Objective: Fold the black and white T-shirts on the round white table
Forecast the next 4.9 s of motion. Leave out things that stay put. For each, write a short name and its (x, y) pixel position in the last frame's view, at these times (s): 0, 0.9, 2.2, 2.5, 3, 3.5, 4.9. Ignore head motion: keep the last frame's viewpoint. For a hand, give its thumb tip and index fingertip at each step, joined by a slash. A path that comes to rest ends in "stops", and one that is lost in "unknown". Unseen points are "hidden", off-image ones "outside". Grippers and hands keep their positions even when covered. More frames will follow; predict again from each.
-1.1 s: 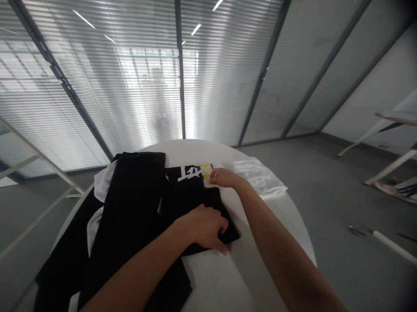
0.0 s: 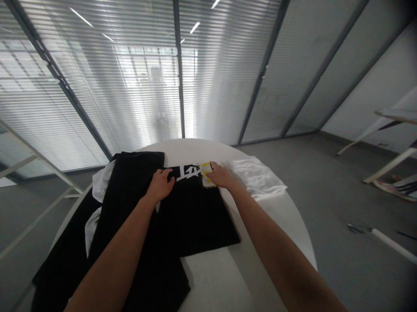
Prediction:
black T-shirt with yellow and white print: (195, 208) (195, 209) (192, 187) (193, 198) (195, 199) (194, 200) (195, 202)
left hand: (173, 177)/(172, 170) (172, 171)/(169, 163) (165, 174)/(164, 168) (159, 185)/(163, 187) (192, 185)/(190, 175) (191, 186)/(185, 175) (173, 180)/(176, 177)
right hand: (207, 173)/(210, 164) (207, 167)/(206, 170) (218, 170)/(216, 163) (221, 176)/(224, 174) (198, 180)/(195, 173) (196, 180)/(194, 172) (208, 187)/(212, 188)

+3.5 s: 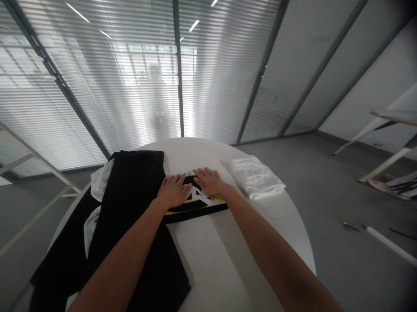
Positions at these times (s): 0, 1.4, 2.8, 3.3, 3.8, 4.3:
black T-shirt with yellow and white print: (194, 198) (194, 201) (226, 146) (252, 173) (259, 174) (259, 174)
left hand: (191, 185)/(184, 174) (173, 179)/(175, 176) (158, 175)/(154, 171) (159, 174)/(154, 170) stops
right hand: (196, 179)/(193, 171) (208, 186)/(211, 187) (240, 127)/(242, 125) (273, 180)/(277, 176) (212, 188)/(213, 176) (210, 193)/(211, 180)

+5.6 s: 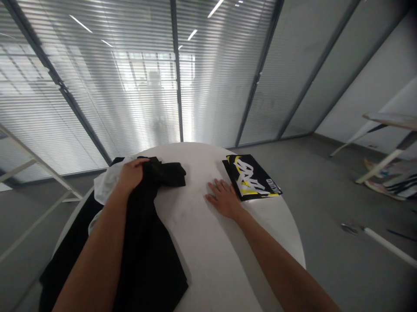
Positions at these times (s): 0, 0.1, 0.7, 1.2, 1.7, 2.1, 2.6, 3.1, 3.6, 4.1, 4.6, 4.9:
black Nike T-shirt: (141, 232) (141, 232) (144, 234) (150, 231) (151, 221) (153, 211) (168, 204) (165, 209) (167, 210) (180, 169) (181, 223) (183, 225)

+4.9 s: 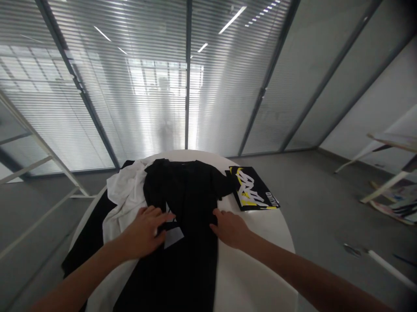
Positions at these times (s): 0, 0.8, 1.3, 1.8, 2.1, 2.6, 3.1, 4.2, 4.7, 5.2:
black Nike T-shirt: (186, 230) (199, 236) (189, 237) (184, 234) (183, 229) (180, 221) (179, 218) (177, 218) (178, 218) (180, 216)
left hand: (161, 228)/(173, 217) (139, 246)/(146, 246) unknown
right hand: (212, 225)/(214, 216) (238, 219)/(232, 214) (211, 211)/(210, 203) (194, 198)/(194, 194) (186, 189)/(186, 185) stops

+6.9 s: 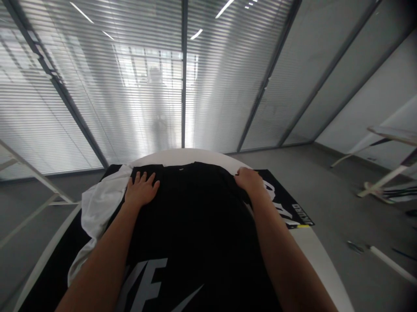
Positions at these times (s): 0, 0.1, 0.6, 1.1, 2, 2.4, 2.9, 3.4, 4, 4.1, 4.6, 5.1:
right hand: (237, 177)/(239, 176) (235, 180)/(240, 178) (237, 174)/(237, 174) (242, 169)/(245, 164) (253, 161)/(258, 156) (248, 178)/(244, 162) (251, 176)/(246, 171) (231, 176)/(221, 162) (207, 179)/(211, 169) (208, 180)/(212, 172) (215, 175)/(216, 169) (210, 179)/(213, 171)

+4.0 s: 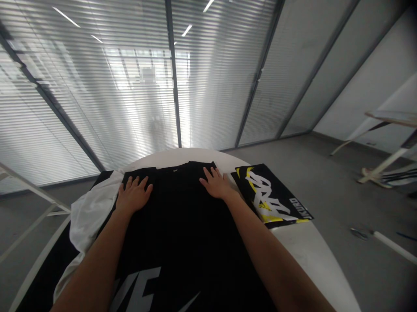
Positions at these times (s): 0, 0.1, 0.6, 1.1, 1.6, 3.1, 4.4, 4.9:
black Nike T-shirt: (188, 237) (187, 237) (187, 237) (187, 236) (185, 246) (195, 257) (177, 263) (143, 264)
left hand: (152, 185)/(147, 177) (152, 185)/(147, 177) (152, 185)/(147, 177) (152, 185)/(147, 177) (152, 186)/(147, 177) (210, 167)/(203, 171) (184, 152)/(181, 153) (127, 170)/(127, 171)
right hand: (201, 179)/(205, 168) (203, 180)/(207, 171) (209, 174)/(210, 167) (205, 178)/(207, 169) (217, 188)/(214, 179) (217, 198)/(212, 198) (198, 220)/(196, 216) (170, 302)/(155, 284)

